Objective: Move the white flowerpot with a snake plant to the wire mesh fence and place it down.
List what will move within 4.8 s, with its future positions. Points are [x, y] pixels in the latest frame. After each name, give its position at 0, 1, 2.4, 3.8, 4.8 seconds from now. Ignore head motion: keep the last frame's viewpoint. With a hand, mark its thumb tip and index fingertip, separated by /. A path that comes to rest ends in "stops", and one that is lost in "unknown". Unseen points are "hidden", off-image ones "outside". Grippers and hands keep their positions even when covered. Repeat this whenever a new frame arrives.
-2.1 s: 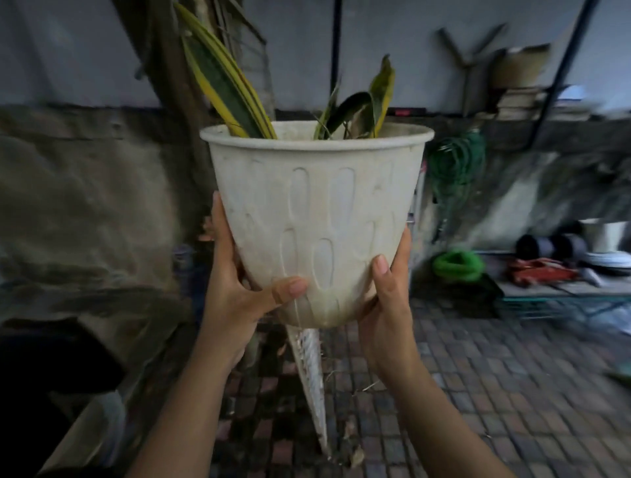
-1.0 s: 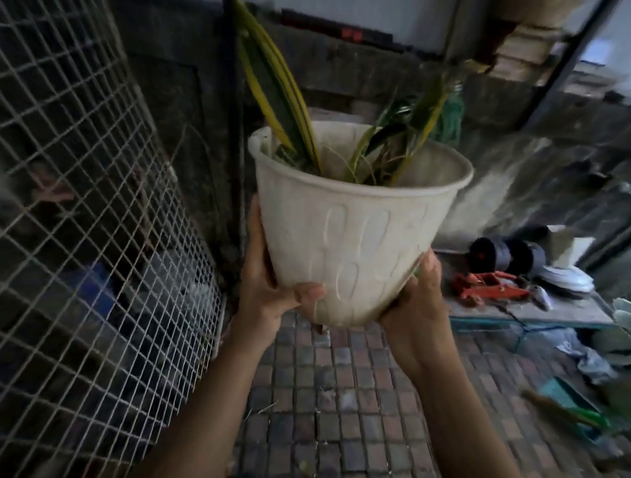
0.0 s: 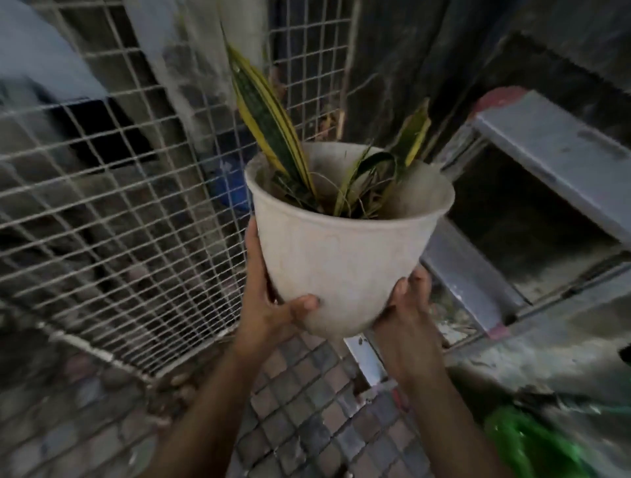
white flowerpot with snake plant: [345, 235] [267, 329] [277, 326] [282, 327] [287, 327]
left hand: [329, 285]/[262, 210] [264, 353]/[237, 324] [276, 348]/[256, 331] [277, 337]/[273, 334] [278, 336]/[278, 333]
right hand: [393, 273]/[400, 247] [283, 341]/[290, 320] [293, 332]/[299, 322] [300, 319]/[300, 310] [286, 338]/[285, 335]

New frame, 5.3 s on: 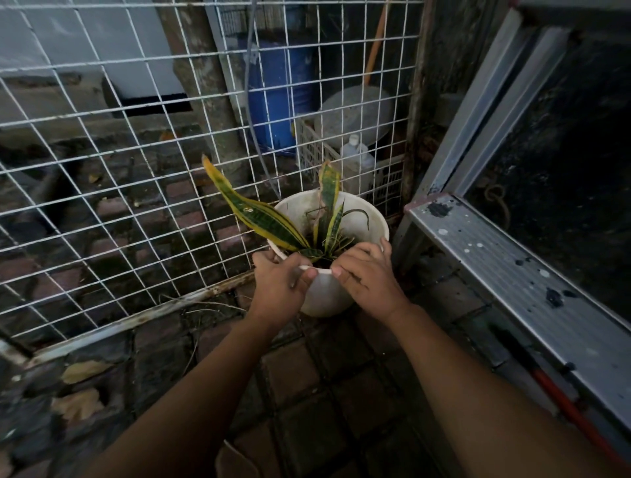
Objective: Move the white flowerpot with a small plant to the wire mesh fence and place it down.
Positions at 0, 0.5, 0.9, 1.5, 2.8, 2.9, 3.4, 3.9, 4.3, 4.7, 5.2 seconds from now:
white flowerpot with snake plant: [328, 248] [330, 248] [329, 248] [311, 173] hidden hidden hidden hidden hidden hidden hidden
left hand: [318, 268]/[311, 272] [317, 266]/[310, 262] [317, 265]/[309, 263] [259, 247]/[262, 214] unknown
right hand: [336, 267]/[334, 275] [341, 265]/[337, 271] [345, 283]/[333, 276] [315, 183]/[282, 170] unknown

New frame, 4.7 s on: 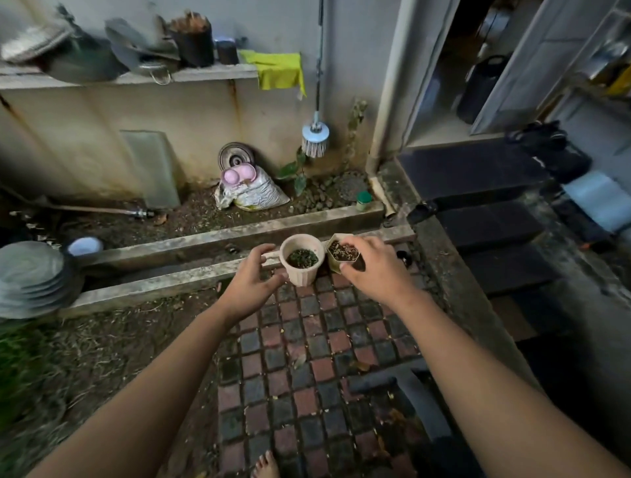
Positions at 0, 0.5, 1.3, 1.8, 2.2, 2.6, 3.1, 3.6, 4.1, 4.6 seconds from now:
ribbed white flowerpot with small plant: [302, 259] [302, 259] [302, 258] [300, 258] [300, 257] [299, 255] [303, 256] [295, 244] [227, 174] outside
left hand: [286, 276]/[275, 250] [295, 249]/[287, 235] [297, 270]/[294, 267] [283, 265]/[284, 264] [296, 280]/[283, 263] [302, 284]/[285, 264] [302, 286]/[287, 266] [299, 273]/[285, 256] [243, 205]/[216, 190] outside
right hand: [341, 265]/[341, 243] [326, 247]/[338, 234] [313, 273]/[320, 266] [304, 276]/[314, 266] [309, 278]/[316, 268] [302, 280]/[313, 266] [303, 282]/[316, 269] [302, 271]/[312, 259] [247, 198]/[255, 180] outside

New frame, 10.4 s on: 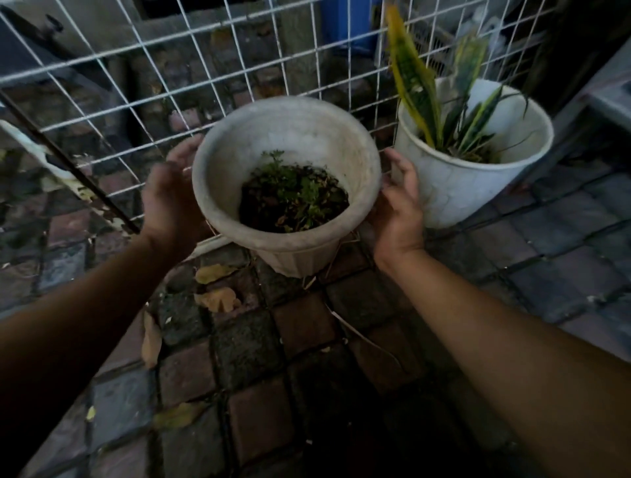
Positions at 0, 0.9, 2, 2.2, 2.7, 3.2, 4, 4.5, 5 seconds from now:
ribbed white flowerpot with small plant: [289, 185] [307, 193] [301, 188] [301, 189] [300, 188] [297, 188] [284, 162] [284, 162] hidden
left hand: [196, 169]/[215, 152] [238, 173]/[242, 134] [270, 209]/[276, 212] [274, 209]/[283, 210] [269, 194]/[269, 207] [245, 190]/[213, 124] [173, 122]/[156, 135] unknown
right hand: [377, 182]/[382, 158] [363, 164]/[367, 117] [336, 192]/[339, 198] [344, 173]/[342, 188] [320, 219]/[322, 202] [340, 179]/[366, 134] [324, 155]/[342, 125] unknown

